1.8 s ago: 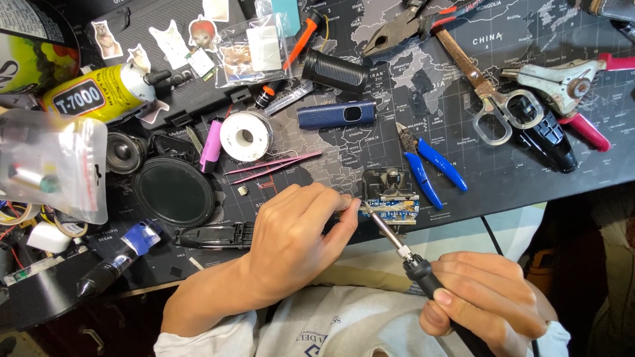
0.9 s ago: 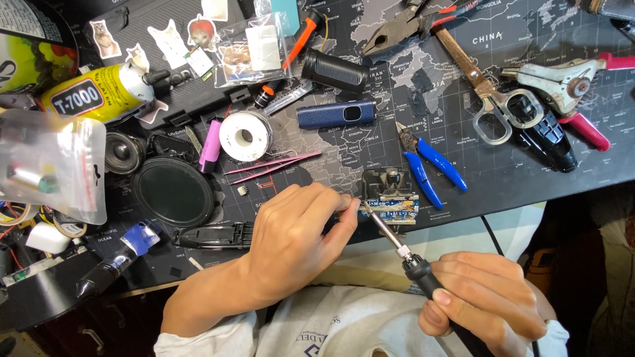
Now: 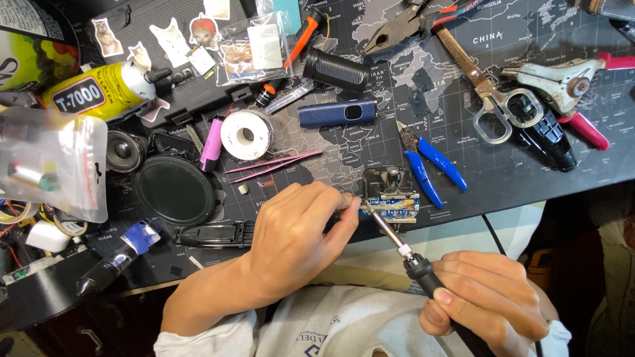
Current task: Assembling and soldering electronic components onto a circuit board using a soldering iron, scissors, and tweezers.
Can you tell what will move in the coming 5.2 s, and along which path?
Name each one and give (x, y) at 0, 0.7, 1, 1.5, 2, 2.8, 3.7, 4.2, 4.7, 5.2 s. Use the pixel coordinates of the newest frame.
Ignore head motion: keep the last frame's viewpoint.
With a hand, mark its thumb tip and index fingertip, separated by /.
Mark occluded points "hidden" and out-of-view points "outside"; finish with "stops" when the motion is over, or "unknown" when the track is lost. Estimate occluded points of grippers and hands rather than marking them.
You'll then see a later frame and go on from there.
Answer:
black-handled soldering iron: (419, 267) (417, 265) (417, 264) (417, 265) (426, 258) (474, 263) (430, 192) (435, 199) (460, 216) (449, 209)
blue circuit board in a small black clamp: (391, 201) (391, 201) (391, 201) (391, 201) (391, 201) (391, 201) (388, 205) (369, 203) (366, 212) (365, 211)
small round metal component with wires: hidden hidden hidden hidden hidden hidden (293, 198) (318, 218) hidden hidden
left hand: (354, 198)/(337, 215) (355, 198)/(338, 215) (355, 197)/(338, 214) (355, 197)/(338, 214) (355, 198)/(339, 214) (355, 198)/(340, 214) (318, 200)/(317, 204) (357, 233)/(352, 199) (380, 259)/(366, 198) (369, 243)/(370, 196)
right hand: (427, 300)/(444, 293) (424, 296)/(441, 290) (424, 294)/(439, 289) (423, 295)/(439, 290) (434, 292)/(451, 286) (483, 314)/(504, 300) (384, 237)/(422, 220) (348, 255)/(420, 230) (388, 245)/(445, 244) (383, 243)/(440, 241)

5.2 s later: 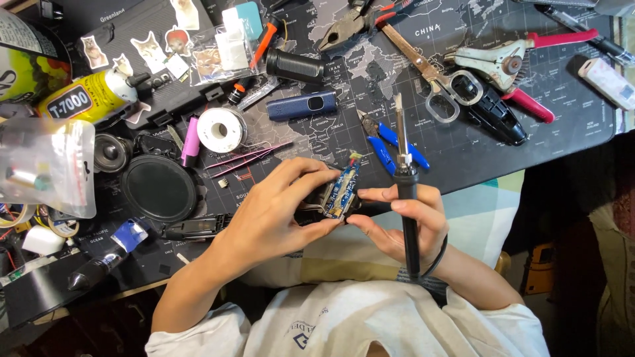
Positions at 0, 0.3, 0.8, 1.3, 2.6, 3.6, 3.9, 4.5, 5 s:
black-handled soldering iron: (407, 178) (388, 198) (475, 188) (456, 218) (433, 235) (432, 236) (424, 234) stops
blue circuit board in a small black clamp: (338, 194) (330, 188) (326, 184) (326, 184) (334, 183) stops
left hand: (338, 218)/(334, 172) (307, 210)/(322, 164) (295, 206)/(299, 202) (336, 189)/(340, 183) (344, 186)/(340, 180) (341, 181)/(330, 184) (343, 179)/(332, 183) (348, 176)/(334, 182) (349, 176)/(335, 183)
right hand: (353, 219)/(399, 206) (350, 227)/(386, 227) (463, 219)/(478, 219) (493, 244)/(488, 223) (455, 258)/(454, 243) (454, 264)/(453, 247) (441, 254)/(446, 248) (437, 253)/(442, 250) (434, 248)/(431, 252)

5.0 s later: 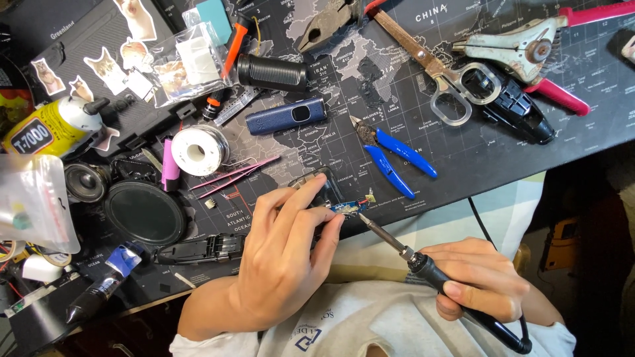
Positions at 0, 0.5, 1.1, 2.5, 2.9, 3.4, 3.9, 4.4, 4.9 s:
black-handled soldering iron: (424, 267) (421, 265) (420, 265) (421, 265) (423, 264) (421, 265) (424, 266) (421, 266) (437, 273)
right hand: (437, 285)/(436, 285) (435, 286)/(429, 280) (434, 287)/(427, 278) (437, 298)/(438, 282) (441, 302)/(445, 282) (444, 306)/(455, 288) (447, 303)/(458, 288) (446, 308)/(451, 285) (463, 318)/(470, 293)

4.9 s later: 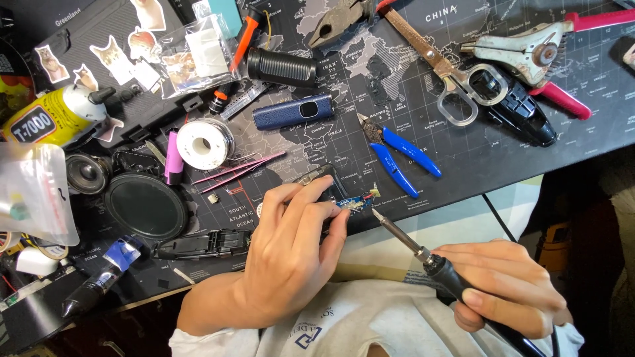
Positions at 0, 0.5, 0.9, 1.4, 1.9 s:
black-handled soldering iron: (442, 271) (443, 269) (455, 275) (543, 255) outside
blue circuit board in a small black clamp: (337, 196) (337, 196) (336, 195) (332, 208) (332, 208)
left hand: (344, 207)/(327, 213) (342, 207)/(326, 215) (343, 208)/(327, 215) (320, 217)/(314, 212) (263, 187)/(274, 187)
right hand: (467, 315)/(474, 290) (470, 312)/(475, 290) (479, 323)/(484, 297) (547, 286)/(569, 269) outside

